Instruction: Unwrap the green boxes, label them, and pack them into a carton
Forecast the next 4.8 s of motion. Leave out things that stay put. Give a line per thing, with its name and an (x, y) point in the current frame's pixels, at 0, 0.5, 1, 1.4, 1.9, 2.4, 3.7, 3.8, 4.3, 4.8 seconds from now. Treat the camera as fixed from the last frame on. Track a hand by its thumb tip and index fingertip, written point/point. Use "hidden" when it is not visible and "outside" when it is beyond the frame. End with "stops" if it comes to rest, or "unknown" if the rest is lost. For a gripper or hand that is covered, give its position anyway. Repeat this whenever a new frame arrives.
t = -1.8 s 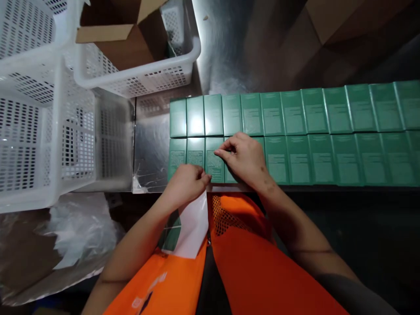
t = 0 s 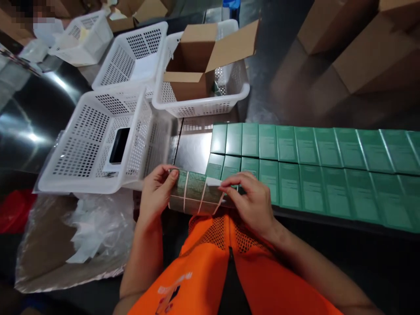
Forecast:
white backing sheet of green labels: (195, 192) (186, 204) (199, 190) (201, 185) (203, 181) (192, 192) (199, 191) (204, 197) (216, 191) (217, 189)
green printed label: (213, 190) (232, 151) (219, 139) (219, 142) (219, 143) (219, 143) stops
green printed label: (196, 186) hidden hidden hidden hidden hidden (245, 142) (244, 138) (234, 143) (234, 145)
left hand: (178, 169)/(175, 171) (194, 144)/(200, 148) (217, 147)/(213, 156) (217, 147)/(213, 157) (216, 148)/(209, 155) (213, 145)/(205, 156) (199, 127)/(212, 138) (223, 137)/(225, 145) (231, 147)/(225, 156) (230, 148)/(225, 157)
right hand: (222, 186)/(219, 186) (242, 137)/(243, 139) (220, 126)/(222, 128) (221, 128)/(222, 130) (221, 129)/(223, 132) (221, 131)/(226, 123) (253, 127)/(255, 130) (249, 121)/(251, 124) (236, 127)/(238, 130) (235, 130)/(238, 133)

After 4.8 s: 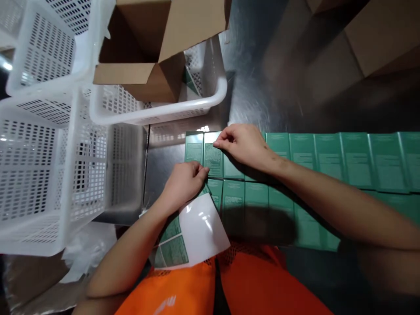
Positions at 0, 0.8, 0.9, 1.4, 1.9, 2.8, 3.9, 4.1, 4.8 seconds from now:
white backing sheet of green labels: (190, 232) (192, 243) (189, 256) (190, 235) (168, 286) (201, 233) (188, 248) (170, 247) (161, 273)
green printed label: hidden hidden hidden hidden (262, 199) (236, 161) stops
left hand: (207, 167)/(201, 180) (151, 190)/(162, 173) (148, 200)/(163, 176) (163, 205)/(153, 176) (210, 190)/(210, 184) (228, 170)/(219, 182) (183, 151)/(181, 156) (114, 148)/(121, 148) (132, 245)/(124, 217)
right hand: (213, 142)/(217, 144) (191, 219)/(193, 202) (195, 221)/(190, 216) (192, 286)/(192, 281) (272, 175)/(272, 167) (238, 143)/(239, 145) (236, 156)/(244, 143) (183, 267)/(193, 209) (193, 264)/(184, 256)

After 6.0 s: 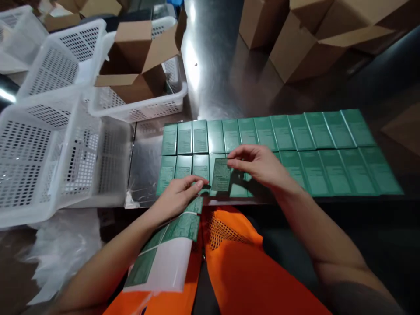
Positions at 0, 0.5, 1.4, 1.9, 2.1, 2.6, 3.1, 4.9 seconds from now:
white backing sheet of green labels: (167, 249) (187, 248) (187, 235) (191, 183) (183, 186) (176, 200) (191, 192) (148, 189)
two-row batch of green boxes: (260, 152) (260, 152) (260, 152) (260, 152) (260, 152) (260, 152) (260, 152) (233, 156)
green printed label: hidden hidden hidden hidden hidden (222, 139) (216, 145) (193, 143)
left hand: (206, 181)/(208, 186) (216, 189)/(207, 201) (202, 166)/(200, 175) (170, 146)/(172, 161) (167, 144)/(165, 141) (207, 136)/(207, 147) (217, 145)/(213, 157) (154, 148)/(148, 154)
right hand: (224, 163)/(228, 159) (221, 164)/(222, 165) (220, 167)/(225, 157) (206, 169)/(201, 168) (195, 214)/(191, 220) (231, 119)/(235, 121) (218, 126)/(222, 129) (331, 143)/(339, 143)

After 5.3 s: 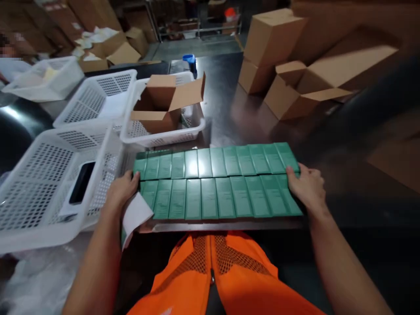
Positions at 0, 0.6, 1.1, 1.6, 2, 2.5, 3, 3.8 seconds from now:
white backing sheet of green labels: (136, 215) (175, 221) (165, 223) (162, 221) (146, 226) (153, 275) (162, 270) (161, 221)
green printed label: hidden hidden hidden hidden (169, 271) (190, 202) (191, 202) (192, 195)
left hand: (141, 172)/(136, 176) (135, 175)/(147, 172) (156, 202)/(150, 184) (151, 203)/(151, 189) (126, 209)/(120, 196) (187, 211)/(184, 221) (188, 210)/(183, 223) (122, 179)/(131, 186)
right hand: (288, 167)/(297, 164) (177, 215)/(182, 190) (171, 206)/(170, 202) (167, 215)/(163, 215) (189, 270)/(185, 281) (192, 189)/(195, 189) (193, 187)/(196, 190) (167, 255)/(181, 201)

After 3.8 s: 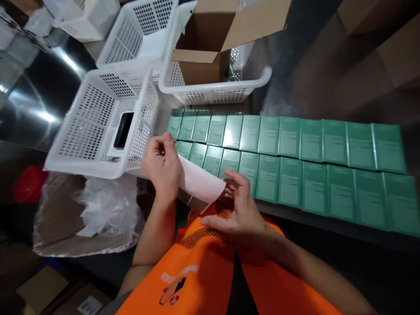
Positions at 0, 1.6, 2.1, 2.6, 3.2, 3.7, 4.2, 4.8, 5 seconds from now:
white backing sheet of green labels: (199, 186) (213, 186) (212, 182) (196, 230) (211, 236) (212, 238) (217, 190) (192, 193) (196, 188)
green printed label: hidden (227, 180) (226, 185) (259, 175) (246, 180) stops
green printed label: hidden hidden hidden hidden hidden hidden (225, 180) (247, 132) (236, 130)
left hand: (165, 132)/(171, 143) (199, 152)/(193, 154) (187, 146)/(192, 147) (232, 169)/(230, 182) (241, 187)/(230, 199) (238, 189)/(231, 198) (207, 140)/(205, 158) (225, 133)/(224, 141) (229, 137)/(223, 146)
right hand: (202, 220)/(222, 171) (247, 186)/(236, 190) (246, 195)/(237, 199) (270, 165)/(273, 165) (255, 168)/(262, 157) (253, 169)/(265, 157) (238, 184)/(235, 180) (258, 118)/(258, 118) (243, 115)/(243, 116)

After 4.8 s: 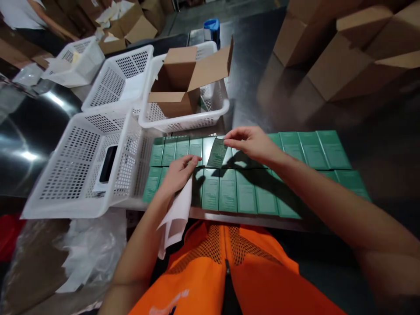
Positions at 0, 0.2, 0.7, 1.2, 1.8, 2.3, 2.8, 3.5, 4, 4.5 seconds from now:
white backing sheet of green labels: (176, 217) (180, 212) (190, 208) (191, 207) (205, 207) (201, 190) (191, 204) (192, 178) (194, 177) (197, 176)
green printed label: hidden hidden hidden hidden hidden hidden (249, 141) (230, 148) (225, 155) (225, 157)
left hand: (198, 157)/(202, 162) (205, 159)/(202, 166) (205, 162)/(202, 170) (206, 161)/(201, 171) (190, 150)/(195, 150) (184, 148)/(176, 141) (203, 169)/(214, 163) (226, 156)/(219, 163) (221, 162)/(215, 170) (223, 163)/(219, 168)
right hand: (222, 141)/(224, 141) (213, 139)/(213, 139) (210, 144)/(211, 144) (211, 146)/(217, 130) (208, 167)/(202, 168) (225, 229)/(220, 247) (266, 128)/(266, 127) (231, 137)/(234, 134) (225, 146)/(225, 143) (226, 147)/(229, 138)

